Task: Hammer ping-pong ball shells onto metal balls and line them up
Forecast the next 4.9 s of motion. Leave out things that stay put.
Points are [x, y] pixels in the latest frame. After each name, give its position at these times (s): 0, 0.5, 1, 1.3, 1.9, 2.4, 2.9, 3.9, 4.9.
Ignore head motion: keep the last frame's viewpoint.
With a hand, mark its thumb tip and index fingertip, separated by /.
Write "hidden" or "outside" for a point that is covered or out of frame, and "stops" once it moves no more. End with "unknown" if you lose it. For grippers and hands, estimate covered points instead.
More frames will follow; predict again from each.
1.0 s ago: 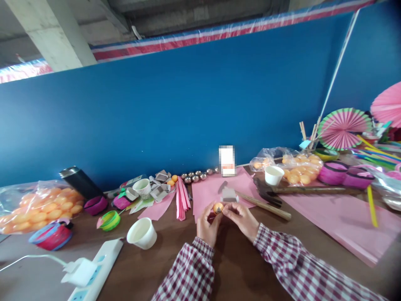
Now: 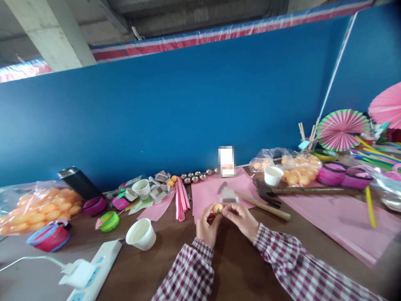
left hand: [221, 215]/[215, 202] [221, 215]/[216, 202] [221, 215]/[215, 201] [221, 214]/[215, 201] [221, 215]/[216, 203] [222, 216]/[217, 204] [222, 216]/[216, 203] [219, 212]/[217, 204] [214, 208]/[213, 203]
right hand: [224, 211]/[225, 216] [224, 212]/[226, 216] [224, 211]/[226, 215] [225, 211]/[225, 215] [224, 212]/[226, 215] [225, 212]/[224, 208] [225, 213]/[223, 209] [222, 218]/[219, 205] [255, 200]/[249, 200]

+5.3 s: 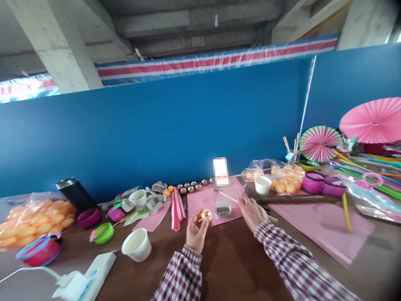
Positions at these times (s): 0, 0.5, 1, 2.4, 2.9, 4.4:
metal ball in orange ping-pong shell: [206, 216] [191, 212] [191, 212] [191, 212] [190, 215] [191, 212]
small hammer with light wooden handle: [243, 206] [226, 214] stops
left hand: [208, 218]/[204, 210] [196, 213]/[188, 206] stops
right hand: [245, 205]/[238, 199] [227, 216]/[224, 209] [225, 219]/[220, 210] [227, 216]/[223, 210] stops

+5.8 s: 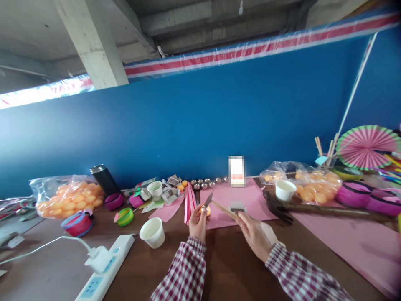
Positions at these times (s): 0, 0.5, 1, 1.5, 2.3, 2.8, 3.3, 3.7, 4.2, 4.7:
metal ball in orange ping-pong shell: [206, 212] [208, 215] [211, 217] stops
left hand: [206, 208]/[203, 204] [207, 209]/[207, 208] [212, 211]/[212, 209] stops

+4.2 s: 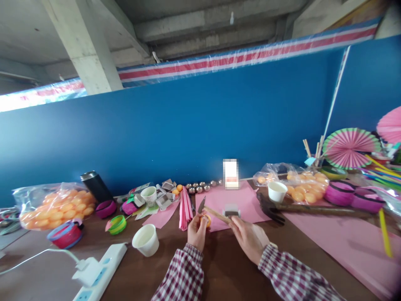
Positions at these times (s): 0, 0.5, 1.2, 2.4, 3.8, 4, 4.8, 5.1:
metal ball in orange ping-pong shell: [206, 222] [206, 221] [206, 221] [197, 217] [197, 216] [197, 216] [200, 218] [202, 217]
small hammer with light wooden handle: [233, 223] [233, 223] [233, 223] [234, 223] [234, 222] [234, 221] [234, 223] [256, 207]
left hand: [207, 216]/[207, 216] [207, 216]/[206, 215] [207, 215]/[207, 214] [204, 216]/[197, 209] [205, 217]/[198, 211] stops
right hand: [234, 223]/[231, 222] [234, 223]/[232, 223] [234, 223]/[232, 223] [234, 223]/[231, 218] [234, 223]/[230, 218] [235, 223]/[231, 218] [235, 222]/[231, 217] [254, 208]/[248, 195]

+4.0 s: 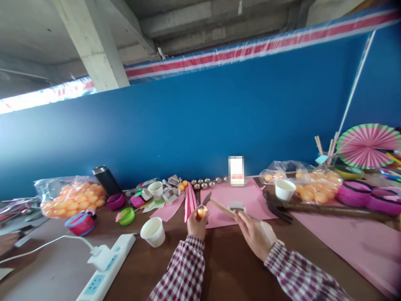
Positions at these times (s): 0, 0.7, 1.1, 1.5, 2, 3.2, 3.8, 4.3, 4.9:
metal ball in orange ping-pong shell: [202, 212] [205, 213] [207, 213] [209, 214] [211, 215] [214, 216] stops
small hammer with light wooden handle: [239, 217] [239, 220] [262, 205] [266, 209] [264, 212] [264, 215] stops
left hand: [209, 210]/[203, 206] [211, 214]/[203, 205] [214, 214]/[206, 205] [216, 215]/[209, 207] [217, 216]/[210, 206] [220, 218]/[214, 207] stops
right hand: [240, 219]/[236, 215] [240, 219]/[236, 214] [260, 205]/[254, 193] [269, 208]/[258, 199] [265, 211]/[257, 207] unknown

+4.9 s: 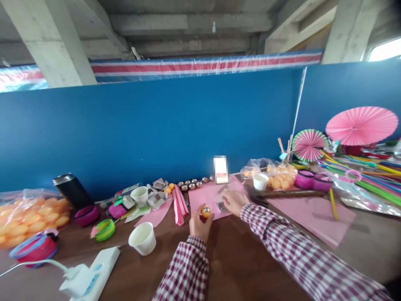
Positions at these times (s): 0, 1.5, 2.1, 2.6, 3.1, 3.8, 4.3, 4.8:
metal ball in orange ping-pong shell: [206, 212] [209, 212] [210, 210] [213, 210] stops
left hand: [212, 213]/[205, 205] [214, 214]/[209, 205] [215, 215]/[209, 203] [216, 216]/[211, 204] [215, 216]/[212, 204] stops
right hand: [227, 199]/[224, 200] [220, 210]/[217, 216] [217, 214]/[217, 216] [220, 211]/[219, 216] stops

